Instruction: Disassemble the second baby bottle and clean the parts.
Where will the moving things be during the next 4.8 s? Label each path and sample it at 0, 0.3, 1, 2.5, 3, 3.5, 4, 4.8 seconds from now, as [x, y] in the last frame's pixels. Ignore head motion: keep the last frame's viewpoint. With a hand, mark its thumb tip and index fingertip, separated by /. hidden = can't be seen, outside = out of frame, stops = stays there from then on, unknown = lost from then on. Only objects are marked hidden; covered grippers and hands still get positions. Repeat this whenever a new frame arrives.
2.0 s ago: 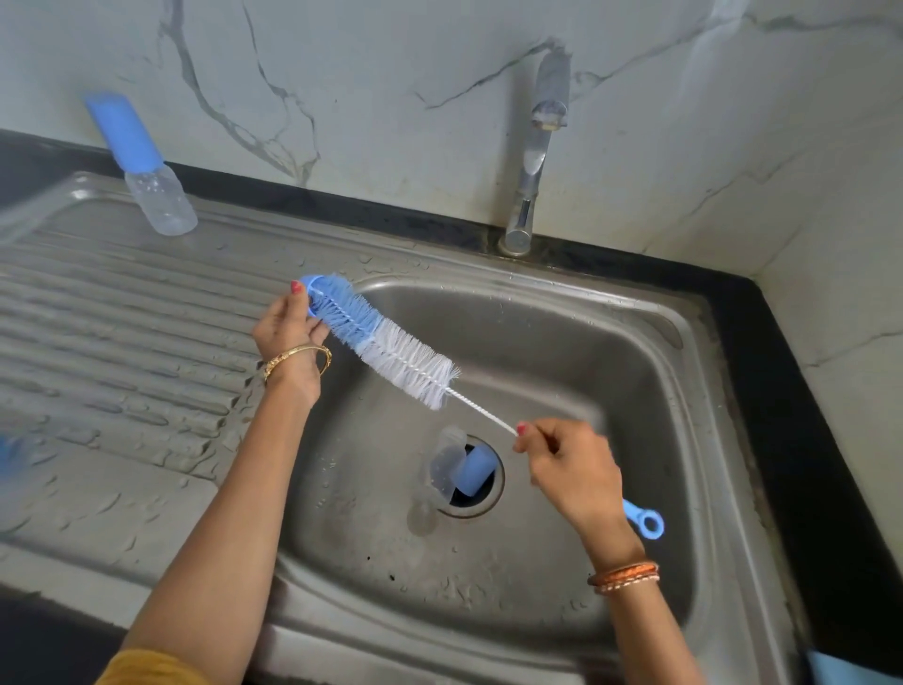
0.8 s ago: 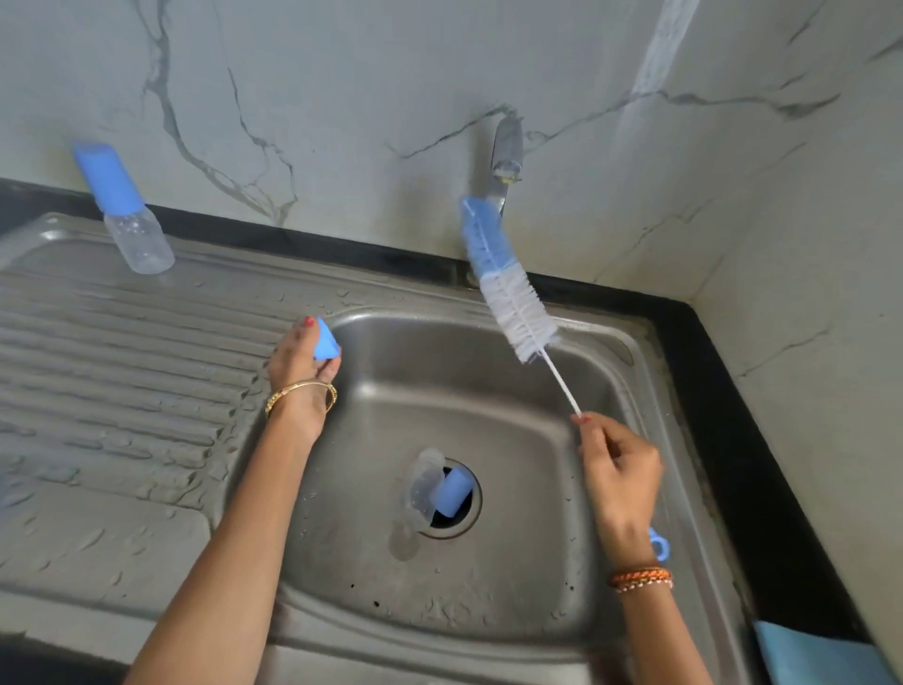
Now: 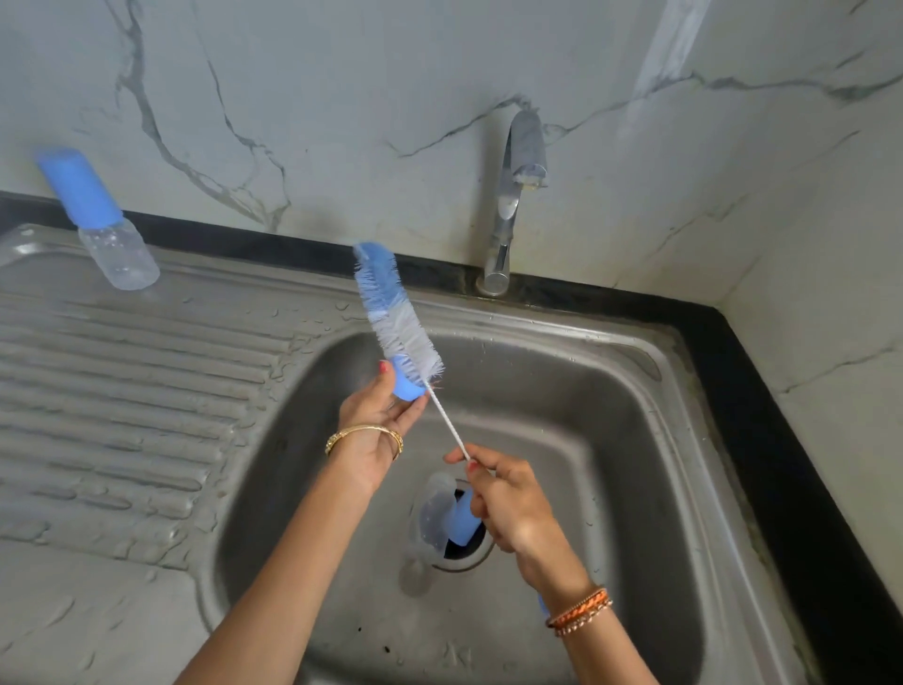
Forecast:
blue and white bottle brush: [419, 366] [432, 378] [414, 384] [443, 377] [435, 381] [411, 402] [426, 399] [428, 397]
blue screw ring: [405, 380] [374, 367] [385, 374] [416, 389] [397, 462] [385, 524] [375, 534] [374, 528]
left hand: [391, 360]/[409, 364] [351, 350]/[374, 358] [371, 354]/[383, 356] [406, 371]/[414, 372] [402, 484]/[403, 453] [386, 550]/[380, 498] [374, 516]/[377, 477] [429, 558]/[441, 532]
right hand: [474, 460]/[447, 461] [494, 461]/[467, 466] [469, 474]/[443, 481] [493, 467]/[472, 469] [499, 455]/[483, 445] [480, 458]/[467, 453] [491, 454]/[485, 470] [492, 452]/[483, 460]

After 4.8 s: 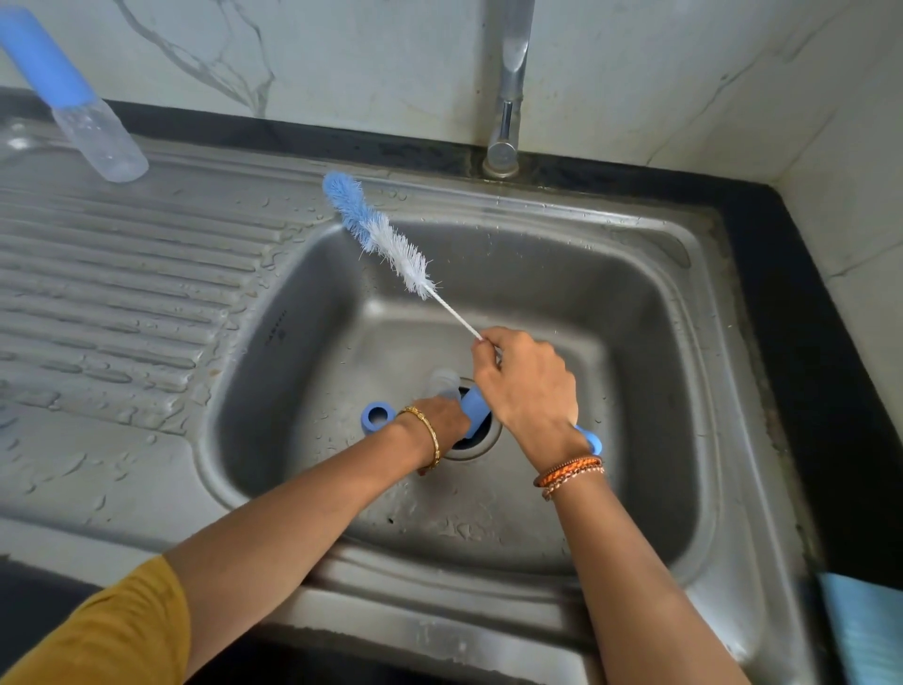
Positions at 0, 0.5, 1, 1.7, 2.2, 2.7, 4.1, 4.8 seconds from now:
blue and white bottle brush: [418, 280] [427, 273] [427, 235] [398, 286] [396, 283] [390, 312] [388, 261] [370, 291]
clear bottle nipple: hidden hidden [312, 239] [226, 219] [244, 236] [222, 213] [211, 220] [182, 220]
left hand: [429, 445]/[443, 424] [418, 456]/[422, 437] [293, 238]/[303, 225] [203, 208]/[200, 202] [221, 211]/[237, 216] [211, 187]/[208, 181] [180, 199]/[207, 205] [165, 206]/[185, 200]
right hand: [486, 336]/[479, 347] [493, 330]/[485, 342] [493, 303]/[494, 336] [484, 320]/[530, 369] [484, 313]/[519, 369] [463, 349]/[480, 395] [516, 311]/[514, 346] [476, 347]/[494, 361]

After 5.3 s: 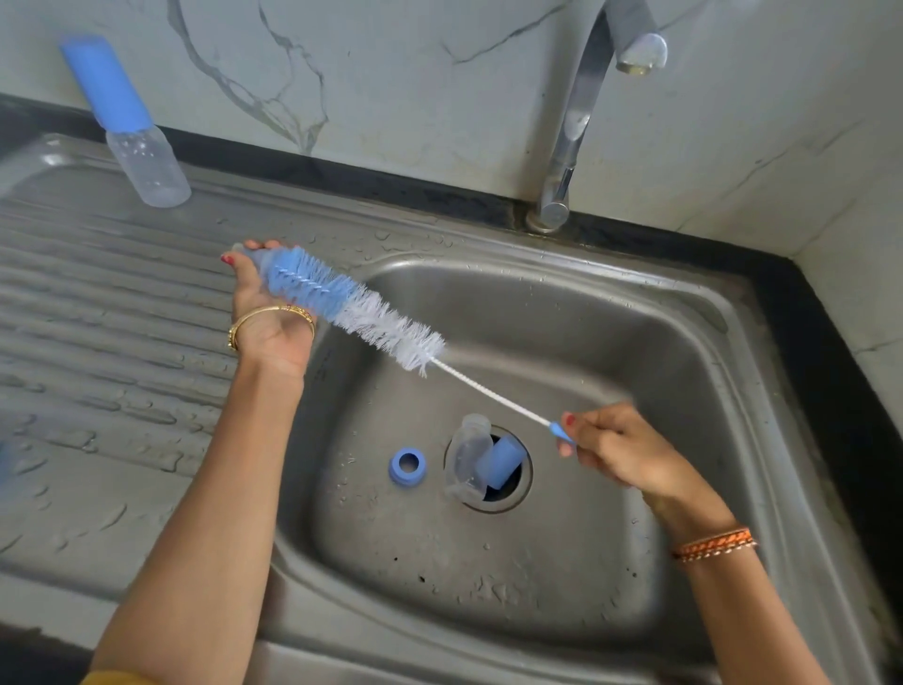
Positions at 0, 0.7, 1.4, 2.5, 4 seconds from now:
blue and white bottle brush: [419, 350] [406, 349] [476, 283] [445, 283] [531, 253]
clear bottle nipple: [254, 260] [243, 265] [349, 262] [408, 293] [441, 369]
left hand: [233, 240]/[261, 243] [220, 246]/[242, 247] [323, 249]/[340, 254] [394, 282]/[402, 289] [441, 367]/[443, 351]
right hand: [558, 412]/[563, 453] [534, 407]/[559, 454] [563, 388]/[555, 422] [520, 390]/[529, 442] [592, 362]/[610, 423]

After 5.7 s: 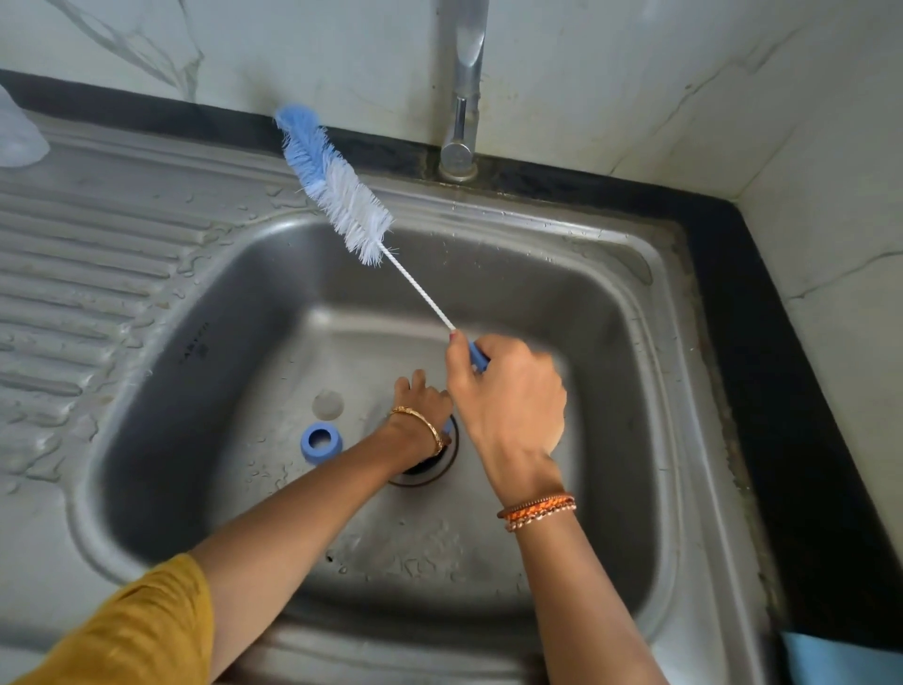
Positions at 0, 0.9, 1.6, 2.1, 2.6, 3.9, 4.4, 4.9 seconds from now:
blue and white bottle brush: [368, 232] [332, 269] [301, 284] [318, 294] [312, 296] [312, 283] [300, 295] [459, 201]
blue bottle cap: hidden [65, 201] [110, 208] [124, 222] [131, 220] [114, 219] stops
left hand: [447, 408]/[437, 393] [28, 190]/[74, 175] [91, 189]/[113, 185] [98, 193]/[129, 197] [101, 195]/[137, 200] [102, 195]/[118, 202] [82, 194]/[110, 210] [77, 199]/[108, 203]
right hand: [458, 322]/[488, 376] [486, 341]/[492, 351] [437, 353]/[444, 384] [454, 343]/[481, 354] [432, 377]/[451, 380] [453, 349]/[467, 356] [436, 358]/[442, 385] [511, 334]/[488, 370]

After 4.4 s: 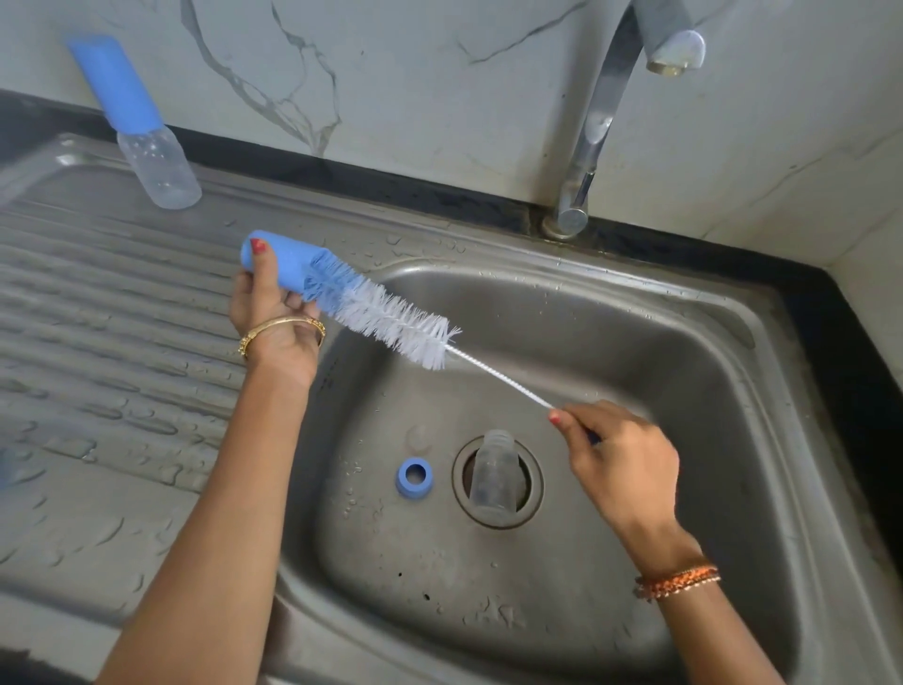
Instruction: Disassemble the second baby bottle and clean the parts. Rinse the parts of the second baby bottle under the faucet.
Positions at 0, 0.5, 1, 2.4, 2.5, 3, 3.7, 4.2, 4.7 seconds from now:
blue and white bottle brush: [429, 340] [588, 267] [437, 298] [508, 276] [460, 305] [527, 284] [509, 317] [711, 364] [858, 365]
blue bottle cap: [285, 263] [291, 264] [393, 296] [410, 310] [409, 306] [458, 374] [461, 503] [497, 464] [497, 464]
left hand: [261, 243]/[280, 258] [260, 248]/[281, 252] [386, 271]/[393, 272] [394, 281]/[412, 292] [398, 282]/[414, 292] [484, 399]/[481, 344] [486, 520]/[467, 450] [519, 463]/[501, 426] [533, 497]/[527, 452]
right hand: [557, 409]/[560, 434] [631, 390]/[613, 424] [522, 422]/[514, 419] [569, 407]/[553, 425] [548, 416]/[532, 440] [638, 396]/[623, 419] [640, 411]/[638, 433] [875, 477]/[878, 520] outside

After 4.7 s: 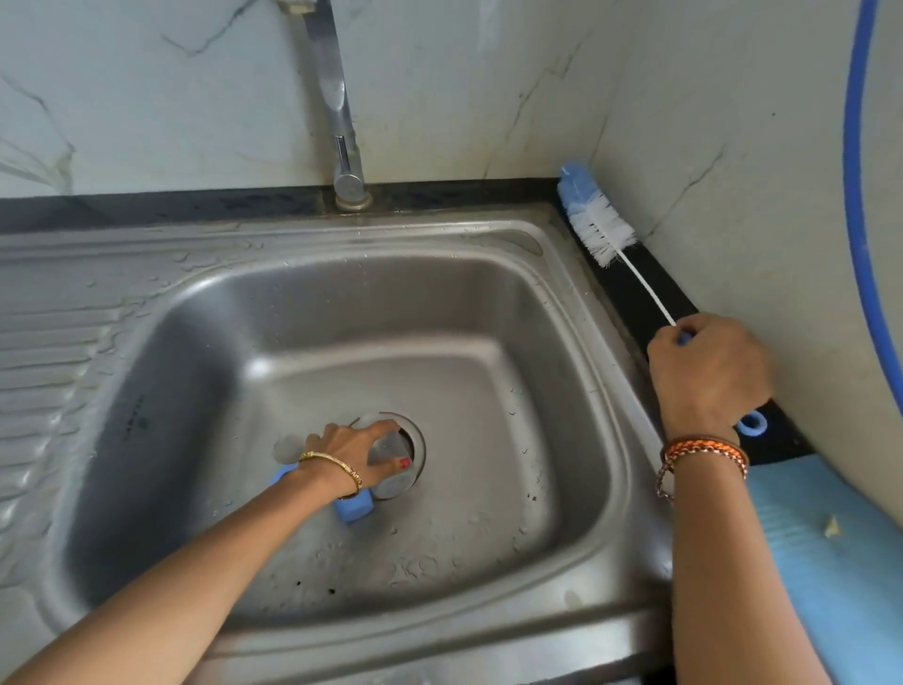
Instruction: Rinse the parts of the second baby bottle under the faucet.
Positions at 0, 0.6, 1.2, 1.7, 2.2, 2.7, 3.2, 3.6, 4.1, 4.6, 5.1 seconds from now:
clear baby bottle body: [385, 455] [390, 460] [357, 313] [332, 291] [311, 280] [301, 287] [316, 300] [354, 270] [341, 272] [337, 237] [338, 237]
chrome faucet handle: [348, 177] [348, 177] [348, 177] [348, 177] [356, 175] [344, 172] [341, 172] [330, 154] stops
left hand: [409, 454]/[398, 417] [407, 463]/[400, 426] [334, 294]/[346, 292] [358, 311]/[318, 261] [329, 300]/[289, 248] [328, 308]/[283, 258] [349, 318]/[303, 269] [391, 279]/[353, 244] [304, 261]/[344, 276] [328, 212]/[316, 220] [329, 231]/[355, 248]
right hand: [689, 332]/[679, 340] [664, 305]/[672, 276] [501, 303]/[493, 291] [383, 192]/[367, 218] [346, 157]/[339, 170] [339, 165]/[335, 170] [335, 155]/[335, 165] [352, 182]/[329, 223] [297, 213]/[308, 202] [338, 184]/[339, 171] [284, 204]/[287, 174]

